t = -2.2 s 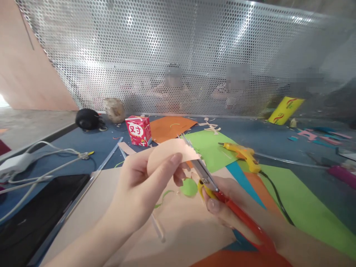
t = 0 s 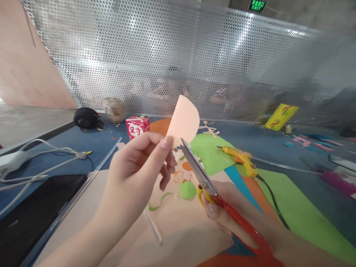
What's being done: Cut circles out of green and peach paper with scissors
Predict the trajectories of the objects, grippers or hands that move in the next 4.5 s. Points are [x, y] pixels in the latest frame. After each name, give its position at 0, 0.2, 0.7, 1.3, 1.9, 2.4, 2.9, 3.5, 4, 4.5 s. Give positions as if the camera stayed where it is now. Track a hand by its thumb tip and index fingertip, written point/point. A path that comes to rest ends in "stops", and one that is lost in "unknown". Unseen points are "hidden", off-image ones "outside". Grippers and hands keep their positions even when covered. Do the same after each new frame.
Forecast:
peach paper half-circle: [183, 122] [173, 128] [177, 129] [179, 129] [175, 129] [166, 133] [174, 146] [182, 151] [185, 152] [179, 148]
left hand: [174, 140]/[174, 156] [175, 140]/[176, 167] [177, 142]/[182, 167] [177, 145]/[184, 167] [176, 142]/[182, 168] [181, 149]/[187, 171] [175, 145]/[175, 158] [184, 154]/[186, 167] [186, 154]/[190, 173] [181, 143]/[178, 160]
right hand: [202, 201]/[215, 211] [196, 216]/[215, 214] [201, 221]/[214, 217] [198, 217]/[217, 217] [197, 215]/[218, 216] [201, 208]/[216, 212] [204, 198]/[214, 210] [199, 206]/[216, 210] [202, 195]/[217, 212] [203, 201]/[216, 212]

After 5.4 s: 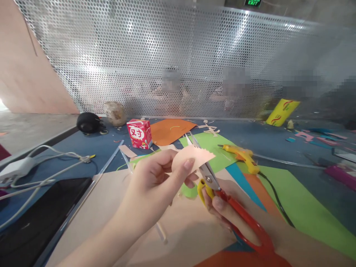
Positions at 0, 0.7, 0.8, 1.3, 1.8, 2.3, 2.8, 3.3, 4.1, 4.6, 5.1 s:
scissors with red and yellow handles: [217, 190] [216, 196] [216, 200] [216, 193] [217, 199] [218, 200] [220, 206] [220, 205] [218, 201] [218, 203] [219, 198]
peach paper half-circle: [191, 156] [171, 146] [168, 147] [175, 133] [183, 132] [185, 132] [197, 145] [195, 145] [186, 132] [188, 134] [184, 132]
left hand: [196, 158]/[195, 176] [170, 136]/[161, 143] [165, 135]/[154, 139] [183, 148]/[185, 168] [178, 146]/[183, 168] [179, 147]/[182, 169] [171, 143]/[176, 173] [167, 140]/[173, 172] [170, 143]/[178, 167] [170, 145]/[178, 169] [178, 152]/[186, 169]
right hand: [206, 197]/[207, 206] [206, 200]/[215, 208] [207, 207]/[215, 213] [206, 199]/[215, 206] [203, 212]/[214, 213] [207, 215]/[216, 214] [201, 227]/[216, 218] [202, 227]/[217, 219] [212, 219]/[211, 215] [203, 225]/[212, 214] [202, 213]/[215, 210]

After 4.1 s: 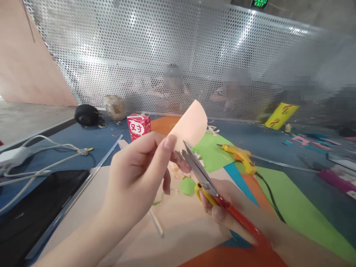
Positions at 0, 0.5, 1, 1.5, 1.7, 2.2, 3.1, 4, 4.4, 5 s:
peach paper half-circle: [189, 127] [191, 129] [187, 127] [186, 128] [184, 128] [185, 127] [185, 128] [186, 129] [185, 129] [182, 130]
left hand: [173, 137]/[180, 161] [173, 139]/[179, 164] [181, 146]/[187, 165] [182, 149]/[187, 166] [181, 149]/[189, 168] [181, 148]/[186, 172] [181, 150]/[189, 166] [183, 148]/[184, 175] [179, 147]/[181, 175] [180, 148]/[185, 170]
right hand: [211, 215]/[208, 211] [201, 220]/[209, 210] [201, 208]/[212, 206] [200, 205]/[212, 204] [201, 204]/[213, 203] [198, 213]/[212, 206] [196, 214]/[211, 205] [199, 210]/[214, 207] [199, 211]/[215, 207] [200, 206]/[216, 205]

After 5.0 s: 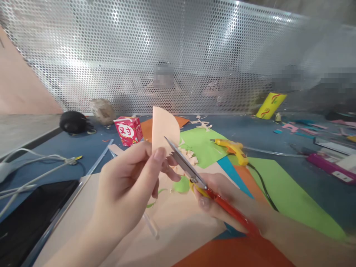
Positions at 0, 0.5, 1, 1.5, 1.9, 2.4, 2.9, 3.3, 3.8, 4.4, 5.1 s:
peach paper half-circle: [165, 130] [159, 132] [158, 145] [170, 151] [177, 154] [169, 149] [156, 146] [173, 155] [156, 144] [161, 126] [158, 132]
left hand: [163, 149]/[171, 170] [168, 153]/[178, 168] [159, 143]/[159, 156] [166, 150]/[171, 161] [178, 155]/[183, 172] [167, 145]/[168, 160] [167, 141]/[163, 149] [183, 155]/[183, 169] [158, 135]/[154, 147] [158, 140]/[161, 155] [161, 145]/[164, 166]
right hand: [190, 205]/[207, 201] [186, 202]/[206, 199] [185, 196]/[202, 197] [193, 192]/[207, 199] [191, 191]/[200, 200] [192, 190]/[203, 200] [190, 193]/[205, 200] [190, 194]/[198, 201] [189, 195]/[207, 200] [195, 193]/[208, 200] [197, 208]/[206, 209]

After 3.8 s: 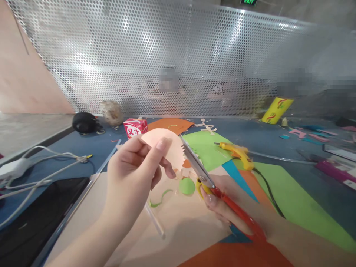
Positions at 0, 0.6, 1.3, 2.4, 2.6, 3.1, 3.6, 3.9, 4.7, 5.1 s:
scissors with red and yellow handles: [214, 190] [216, 188] [214, 196] [216, 196] [214, 195] [210, 191] [210, 189] [212, 191] [211, 195] [213, 198]
peach paper half-circle: [167, 145] [173, 129] [170, 135] [170, 134] [170, 134] [168, 135] [164, 153] [164, 154] [165, 137] [167, 138]
left hand: [169, 137]/[164, 149] [170, 142]/[172, 156] [172, 146]/[174, 166] [170, 146]/[171, 167] [172, 146]/[173, 166] [169, 145]/[170, 163] [182, 158]/[188, 178] [190, 161]/[190, 181] [165, 140]/[163, 169] [167, 142]/[167, 170]
right hand: [198, 195]/[213, 202] [203, 193]/[214, 202] [205, 208]/[212, 211] [200, 209]/[214, 207] [197, 211]/[213, 206] [190, 204]/[200, 201] [192, 200]/[204, 202] [196, 196]/[204, 201] [193, 212]/[208, 206] [197, 212]/[212, 209]

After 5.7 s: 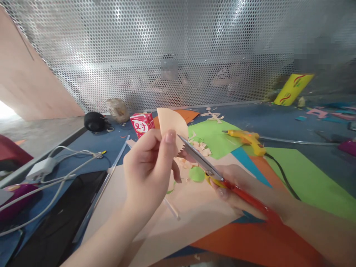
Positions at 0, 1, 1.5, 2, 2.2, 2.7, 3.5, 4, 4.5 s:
scissors with red and yellow handles: [223, 182] [223, 177] [223, 177] [223, 177] [224, 177] [222, 181] [222, 176] [228, 150] [234, 145]
peach paper half-circle: [173, 127] [181, 143] [193, 144] [190, 145] [176, 141] [167, 140] [197, 143] [191, 138] [204, 163]
left hand: [175, 130]/[178, 158] [180, 139]/[183, 143] [183, 143]/[186, 158] [179, 138]/[185, 148] [172, 129]/[177, 143] [165, 125]/[166, 135] [194, 143]/[193, 156] [190, 141]/[189, 150] [206, 163]/[203, 169]
right hand: [206, 200]/[222, 192] [209, 181]/[220, 189] [209, 182]/[218, 197] [211, 180]/[227, 196] [209, 181]/[225, 197] [207, 191]/[223, 193] [207, 182]/[210, 188] [209, 155]/[220, 167] [211, 159]/[224, 174]

